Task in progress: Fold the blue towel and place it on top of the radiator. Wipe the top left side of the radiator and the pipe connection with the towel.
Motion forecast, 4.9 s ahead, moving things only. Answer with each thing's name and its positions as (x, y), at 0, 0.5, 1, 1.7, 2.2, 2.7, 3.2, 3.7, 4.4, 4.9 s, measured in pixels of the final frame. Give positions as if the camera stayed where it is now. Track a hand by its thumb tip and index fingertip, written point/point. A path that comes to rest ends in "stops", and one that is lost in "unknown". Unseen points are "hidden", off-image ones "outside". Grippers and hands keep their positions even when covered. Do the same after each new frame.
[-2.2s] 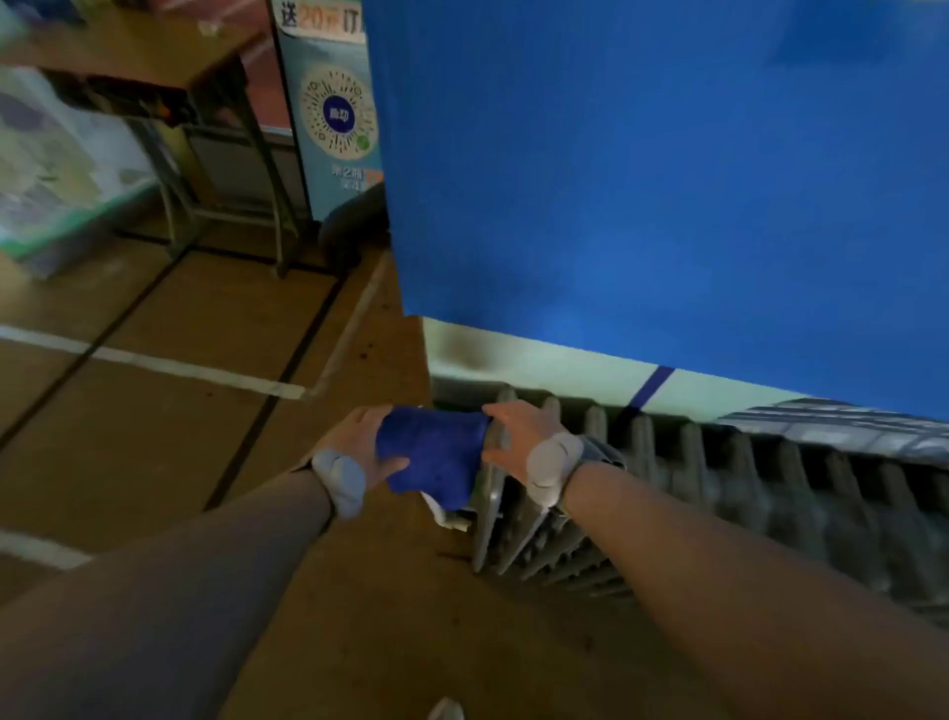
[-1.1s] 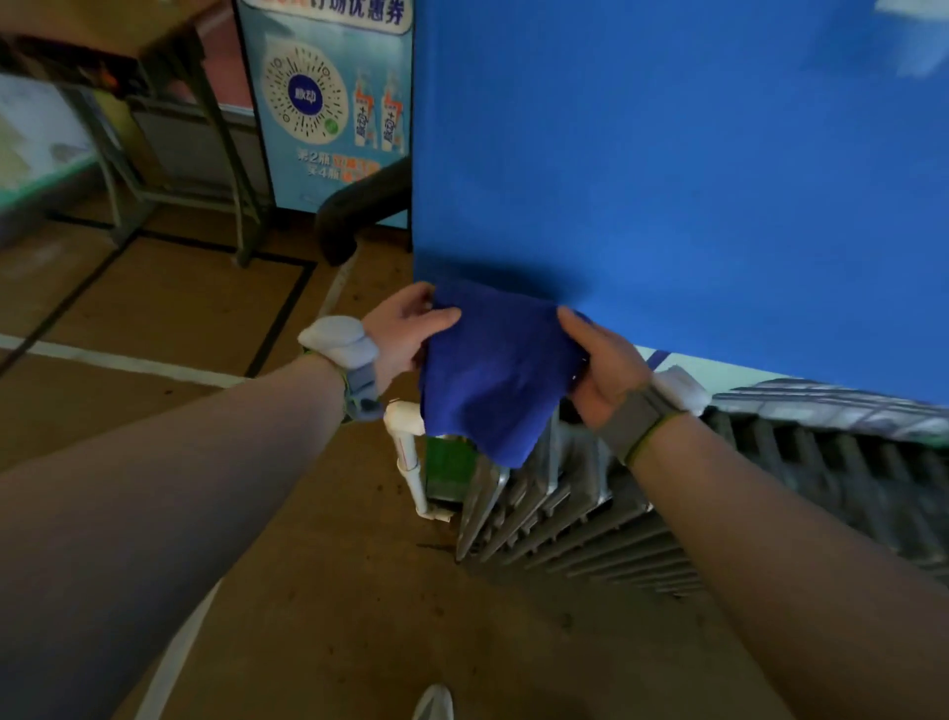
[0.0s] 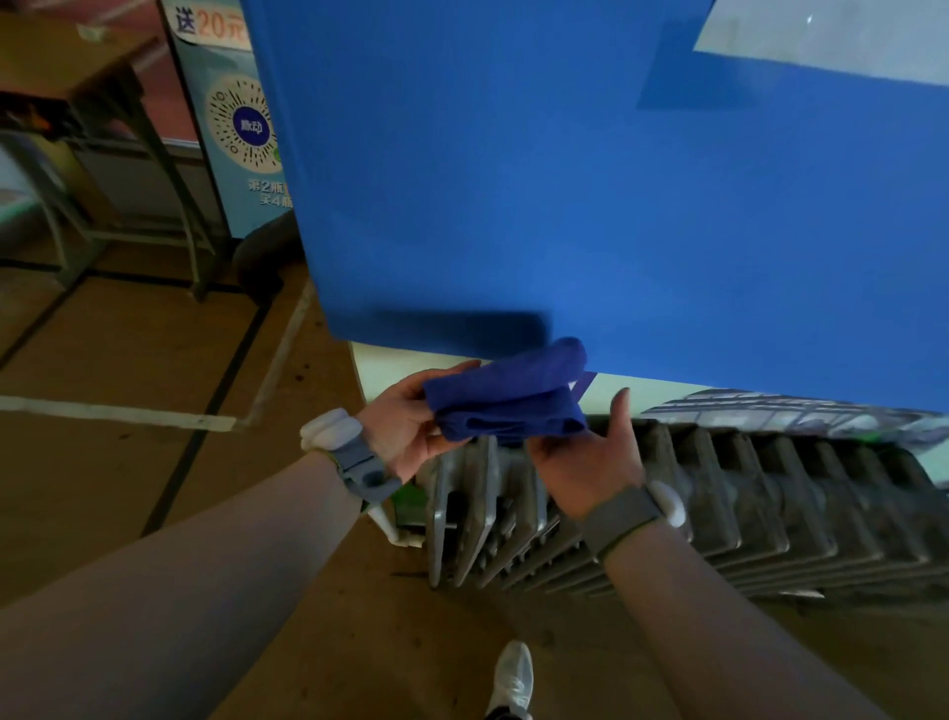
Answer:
blue towel: (509, 393) (546, 434) (472, 463) (445, 467) (446, 415) (478, 491) (475, 470) (493, 421) (529, 497) (518, 432)
left hand: (455, 409)/(472, 379) (442, 462)/(484, 436) (397, 447)/(399, 421) (398, 449)/(400, 427) (400, 451)/(399, 427) (401, 450)/(400, 426) (401, 452)/(400, 429) (399, 450)/(400, 428) (478, 459)/(478, 418) (477, 462)/(479, 421)
right hand: (612, 381)/(544, 382) (538, 421)/(563, 398) (466, 502)/(453, 448) (468, 500)/(436, 448) (463, 409)/(438, 379) (510, 525)/(468, 484) (476, 493)/(473, 447) (484, 434)/(487, 407) (569, 541)/(516, 491) (516, 450)/(509, 423)

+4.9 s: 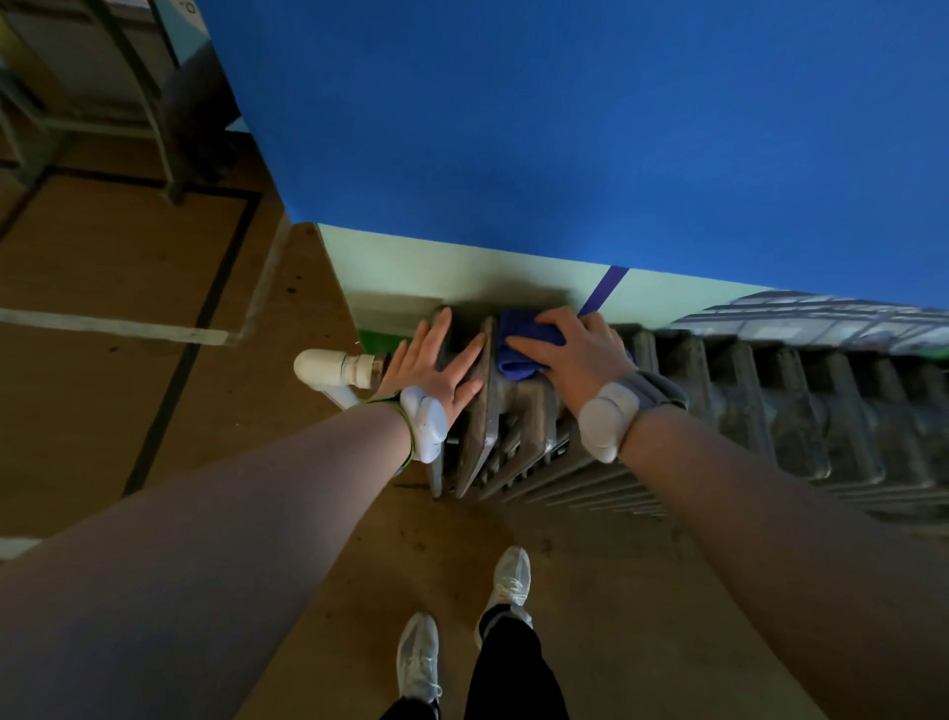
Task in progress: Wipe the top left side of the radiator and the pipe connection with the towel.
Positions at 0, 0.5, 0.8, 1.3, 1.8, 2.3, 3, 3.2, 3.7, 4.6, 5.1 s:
blue towel: (526, 343) (547, 427) (555, 336) (579, 458) (574, 345) (601, 367) (626, 417) (615, 341) (642, 461) (686, 437) (684, 384)
left hand: (477, 377)/(481, 329) (478, 375)/(480, 327) (476, 377)/(480, 330) (542, 385)/(537, 338) (540, 393)/(534, 341) (537, 389)/(533, 341) (555, 397)/(534, 341) (544, 395)/(533, 342) (595, 388)/(580, 341) (588, 385)/(583, 340) (585, 387)/(581, 341)
right hand: (523, 363)/(516, 333) (582, 478)/(540, 414) (562, 342)/(538, 306) (585, 480)/(564, 433) (584, 362)/(561, 329) (606, 387)/(590, 338) (642, 441)/(607, 395) (630, 353)/(602, 317) (639, 468)/(630, 429) (700, 455)/(670, 398) (698, 408)/(674, 360)

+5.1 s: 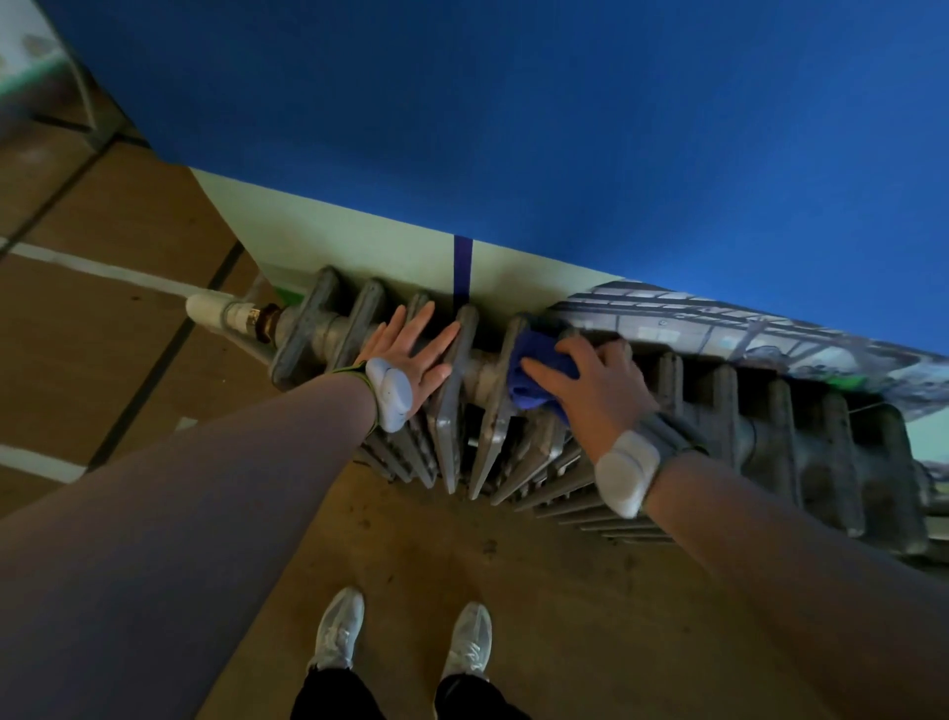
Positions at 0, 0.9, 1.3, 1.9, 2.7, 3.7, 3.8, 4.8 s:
blue towel: (538, 370) (546, 356) (554, 429) (562, 444) (595, 434) (599, 463) (606, 466) (652, 378)
left hand: (445, 361)/(454, 317) (446, 361)/(453, 316) (511, 383)/(511, 335) (503, 394)/(512, 344) (505, 390)/(512, 339) (572, 387)/(567, 338) (564, 395)/(566, 342) (572, 403)/(565, 341)
right hand: (550, 397)/(531, 344) (556, 383)/(541, 338) (569, 469)/(540, 407) (587, 521)/(555, 429) (623, 514)/(591, 425) (629, 500)/(581, 444) (656, 522)/(601, 452) (674, 401)/(639, 347)

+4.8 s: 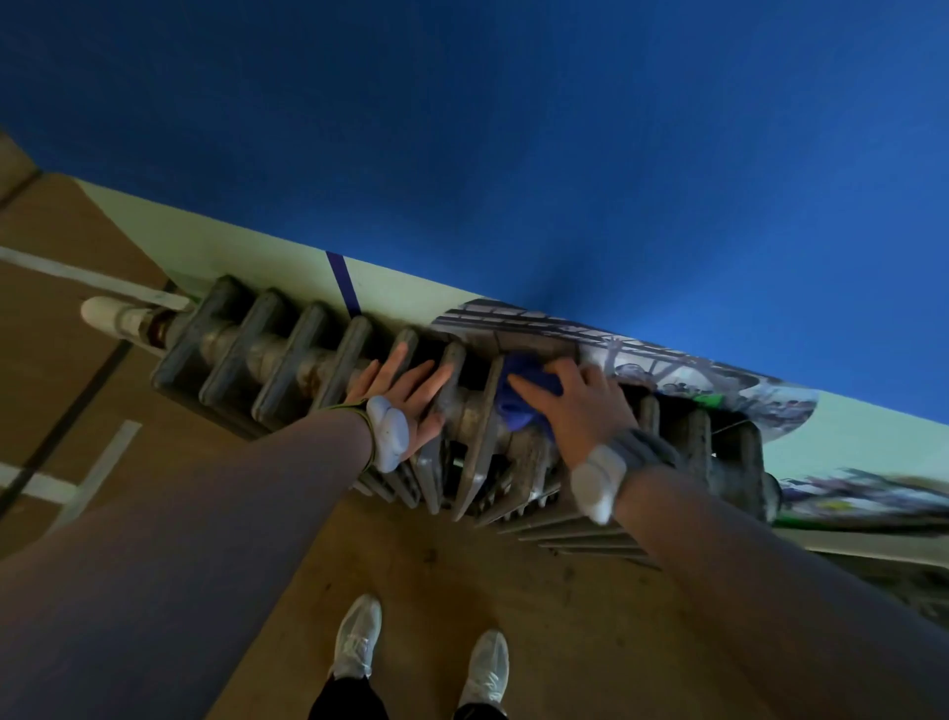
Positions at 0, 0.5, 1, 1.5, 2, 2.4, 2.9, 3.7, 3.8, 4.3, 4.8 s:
blue towel: (523, 392) (510, 476) (533, 374) (542, 488) (564, 422) (574, 436) (579, 482) (609, 431) (602, 475) (629, 404) (626, 500)
left hand: (441, 414)/(448, 355) (442, 417)/(446, 356) (476, 424)/(470, 360) (494, 414)/(498, 369) (493, 418)/(496, 370) (508, 425)/(496, 369) (516, 435)/(482, 363) (552, 431)/(530, 366) (581, 434)/(571, 378) (559, 433)/(569, 388) (559, 434)/(566, 388)
right hand: (544, 415)/(511, 362) (519, 497)/(504, 448) (544, 389)/(521, 350) (547, 507)/(530, 457) (575, 450)/(550, 394) (594, 453)/(558, 403) (589, 505)/(564, 453) (616, 457)/(599, 405) (622, 519)/(590, 455) (634, 414)/(621, 379) (648, 531)/(611, 473)

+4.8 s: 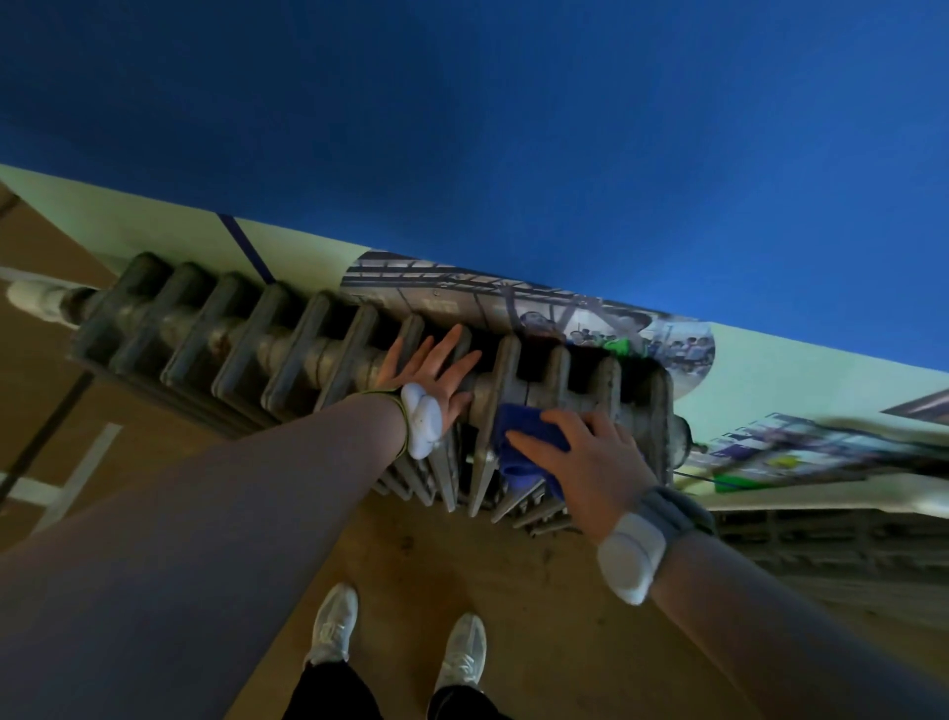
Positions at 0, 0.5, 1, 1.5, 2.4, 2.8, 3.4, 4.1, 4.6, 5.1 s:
blue towel: (528, 445) (534, 369) (566, 394) (571, 446) (589, 468) (606, 366) (626, 406) (641, 447) (651, 433) (655, 390)
left hand: (468, 387)/(477, 343) (486, 375)/(489, 331) (505, 385)/(516, 342) (504, 385)/(514, 343) (559, 399)/(570, 355) (558, 401)/(564, 355) (556, 399)/(566, 357) (574, 400)/(579, 354) (590, 415)/(597, 366) (591, 416)/(597, 364)
right hand: (552, 476)/(511, 419) (547, 390)/(522, 342) (578, 428)/(557, 367) (584, 485)/(556, 416) (619, 534)/(592, 463) (616, 382)/(598, 332) (639, 430)/(615, 371) (656, 482)/(636, 420) (654, 454)/(638, 404) (662, 405)/(653, 356)

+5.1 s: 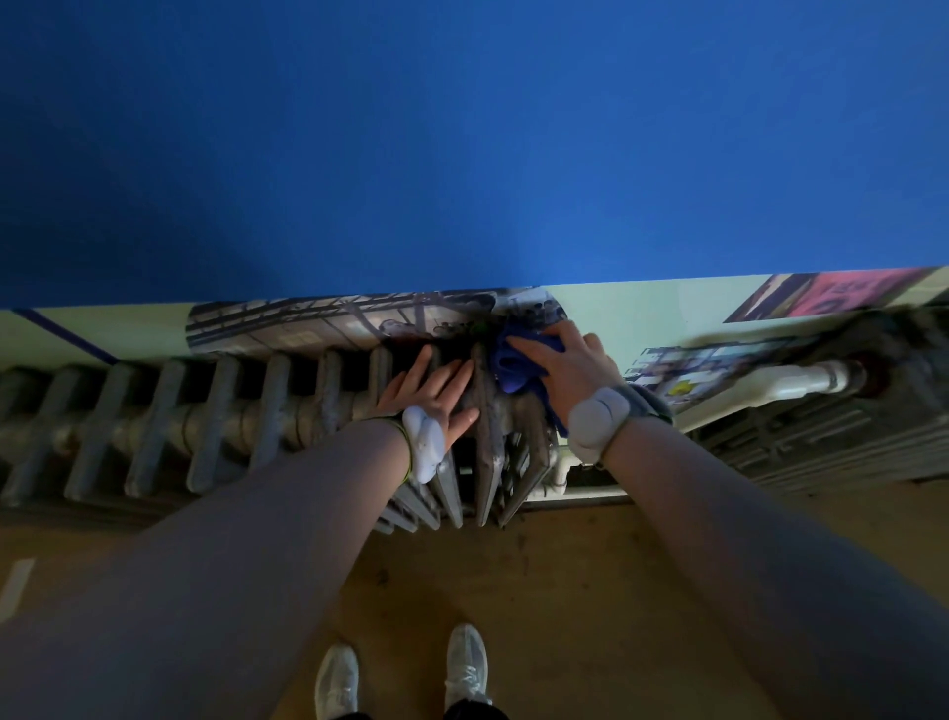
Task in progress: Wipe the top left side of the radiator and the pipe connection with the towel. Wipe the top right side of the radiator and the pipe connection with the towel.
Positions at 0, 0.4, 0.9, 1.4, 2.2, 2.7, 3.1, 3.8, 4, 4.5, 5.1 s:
blue towel: (522, 361) (541, 452) (606, 469) (816, 525) outside outside outside outside (915, 340) outside outside
left hand: (472, 402)/(467, 352) (473, 404)/(468, 353) (457, 419)/(449, 357) (659, 453)/(655, 380) (881, 408)/(858, 347) (849, 385)/(828, 336) unknown
right hand: (531, 373)/(511, 330) (555, 494)/(524, 434) (601, 451)/(602, 395) (807, 497)/(816, 435) outside outside/(933, 324) unknown

